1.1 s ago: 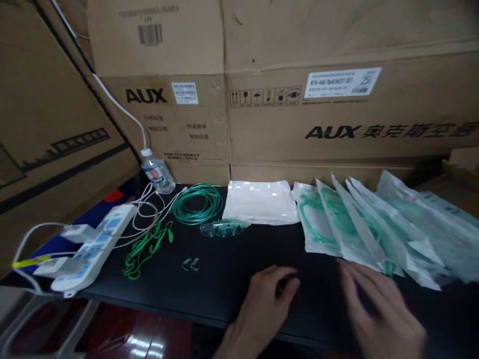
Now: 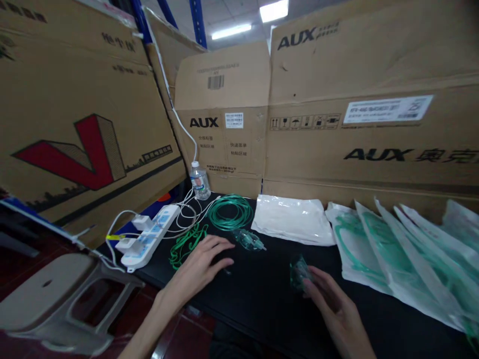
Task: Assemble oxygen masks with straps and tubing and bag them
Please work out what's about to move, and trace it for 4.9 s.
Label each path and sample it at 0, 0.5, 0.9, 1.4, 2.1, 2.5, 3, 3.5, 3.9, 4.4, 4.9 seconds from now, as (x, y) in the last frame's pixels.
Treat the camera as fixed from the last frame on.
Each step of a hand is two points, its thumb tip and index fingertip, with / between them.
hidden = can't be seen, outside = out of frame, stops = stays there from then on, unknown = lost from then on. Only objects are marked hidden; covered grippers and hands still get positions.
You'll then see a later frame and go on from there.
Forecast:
clear green oxygen mask: (300, 274) (302, 292) (307, 298) (309, 305) (311, 313) stops
small metal nose clip: (228, 271) (230, 263) (232, 256) (281, 280) (288, 300) (286, 303) (288, 303) (288, 300) (286, 305) stops
left hand: (232, 258)/(238, 246) (229, 277)/(232, 278) (235, 269)/(236, 268) (288, 284)/(284, 272) (293, 304)/(300, 295) (288, 294)/(299, 293) (287, 298)/(299, 294) (291, 302)/(301, 293) (290, 307)/(298, 298) stops
right hand: (305, 277)/(301, 266) (306, 297)/(301, 286) (312, 299)/(305, 289) (299, 309)/(297, 295) (299, 316)/(300, 306) (301, 319)/(300, 310) (301, 316)/(302, 314) (302, 315)/(306, 320) (304, 316)/(308, 322) (302, 314)/(307, 321) (303, 310)/(307, 322)

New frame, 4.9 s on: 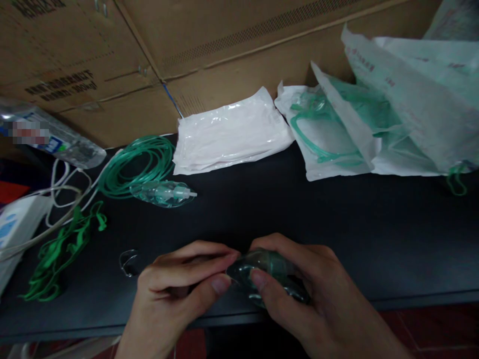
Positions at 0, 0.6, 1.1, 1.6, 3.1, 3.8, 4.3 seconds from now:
clear green oxygen mask: (265, 275) (265, 274) (265, 273) (263, 273) (262, 285) (260, 296) (260, 307)
small metal nose clip: (228, 273) (227, 272) (231, 271) (229, 272) (231, 282) (251, 260) (254, 284)
right hand: (251, 272)/(259, 291) (248, 280)/(249, 281) (250, 275)/(253, 282) (249, 274)/(256, 285) (268, 307)/(251, 244) unknown

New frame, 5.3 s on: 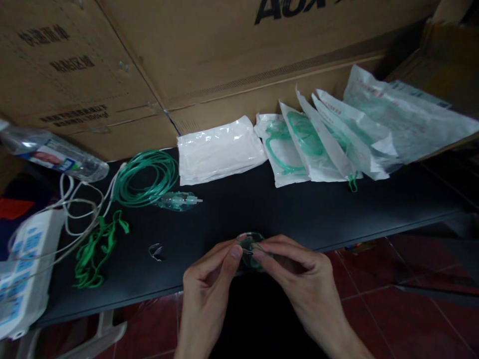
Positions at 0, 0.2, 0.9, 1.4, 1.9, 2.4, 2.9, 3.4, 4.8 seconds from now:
clear green oxygen mask: (250, 250) (255, 247) (250, 250) (250, 250) (252, 251) (253, 261) (246, 264) (244, 262) (249, 222)
left hand: (242, 248)/(248, 236) (246, 250)/(251, 239) (243, 249)/(248, 239) (242, 249)/(246, 243) (245, 247)/(249, 240) (245, 265)/(251, 256) (246, 277)/(252, 257) (244, 280)/(244, 253) (239, 249)/(237, 234)
right hand: (254, 254)/(252, 247) (259, 255)/(256, 247) (255, 258)/(251, 248) (253, 259)/(250, 247) (257, 261)/(252, 254) (249, 284)/(245, 268) (254, 286)/(242, 280) (249, 281)/(239, 289) (248, 224)/(241, 218)

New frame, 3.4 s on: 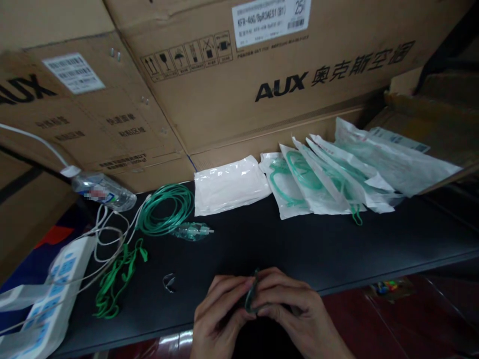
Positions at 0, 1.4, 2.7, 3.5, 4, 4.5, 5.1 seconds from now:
clear green oxygen mask: (252, 293) (257, 254) (266, 258) (261, 268) (259, 272) (262, 277) (263, 267)
green elastic strap: (122, 273) (122, 273) (74, 218) (232, 249) (236, 251) (239, 255) (230, 266)
left hand: (252, 314)/(252, 285) (248, 282)/(246, 265) unknown
right hand: (256, 311)/(248, 319) (256, 256)/(250, 249) (266, 259)/(254, 243) (260, 277)/(246, 254) (245, 287)/(238, 262) (249, 292)/(243, 268) (264, 274)/(252, 245)

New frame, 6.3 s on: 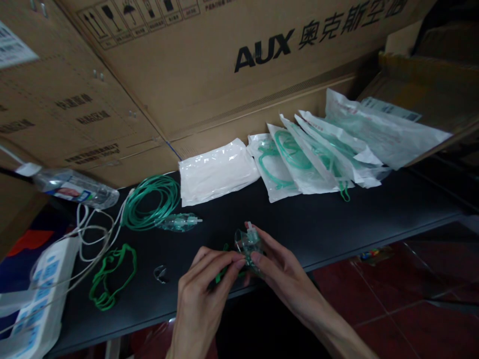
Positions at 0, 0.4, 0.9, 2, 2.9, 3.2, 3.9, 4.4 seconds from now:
clear green oxygen mask: (249, 247) (250, 246) (245, 247) (245, 251) (314, 207) (338, 204) (327, 211) (331, 215)
green elastic strap: (228, 271) (232, 272) (233, 269) (248, 274) (248, 240) (248, 240) (221, 249) (221, 246)
left hand: (239, 263)/(246, 260) (242, 263)/(242, 249) (246, 266)/(247, 252) (233, 268)/(238, 261) (207, 267)/(213, 263) (181, 274)/(184, 264) (92, 322)/(90, 290) (116, 273)/(119, 270)
right hand: (253, 254)/(246, 225) (254, 256)/(252, 221) (253, 261)/(245, 253) (266, 261)/(264, 261) (323, 203)/(322, 194) (350, 203)/(350, 193) (334, 209)/(338, 199) (341, 214)/(341, 204)

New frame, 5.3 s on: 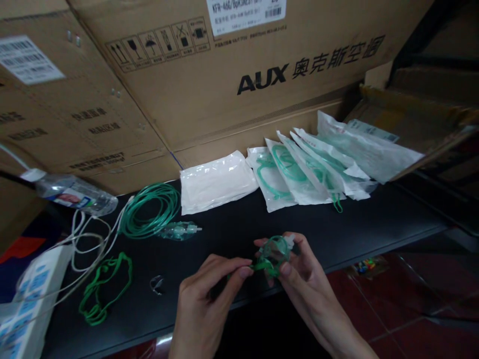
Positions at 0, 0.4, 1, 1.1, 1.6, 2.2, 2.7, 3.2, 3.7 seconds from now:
clear green oxygen mask: (275, 255) (273, 267) (260, 289) (257, 300) (258, 300) (248, 290) (247, 297) (255, 303) (271, 244)
green elastic strap: (262, 267) (252, 276) (234, 291) (235, 308) (239, 338) (252, 323) (247, 313) (239, 328) (230, 255)
left hand: (247, 269)/(253, 266) (248, 267)/(253, 267) (244, 279)/(249, 272) (245, 285)/(251, 279) (249, 300)/(251, 299) (241, 302)/(250, 283) (235, 312)/(241, 301) (240, 290)/(241, 280) (200, 270)/(206, 262)
right hand: (280, 260)/(281, 244) (277, 279)/(285, 250) (270, 310)/(263, 297) (272, 323)/(264, 302) (257, 308)/(253, 307) (259, 305)/(254, 315) (293, 298)/(291, 304) (275, 306)/(254, 295) (268, 257)/(270, 241)

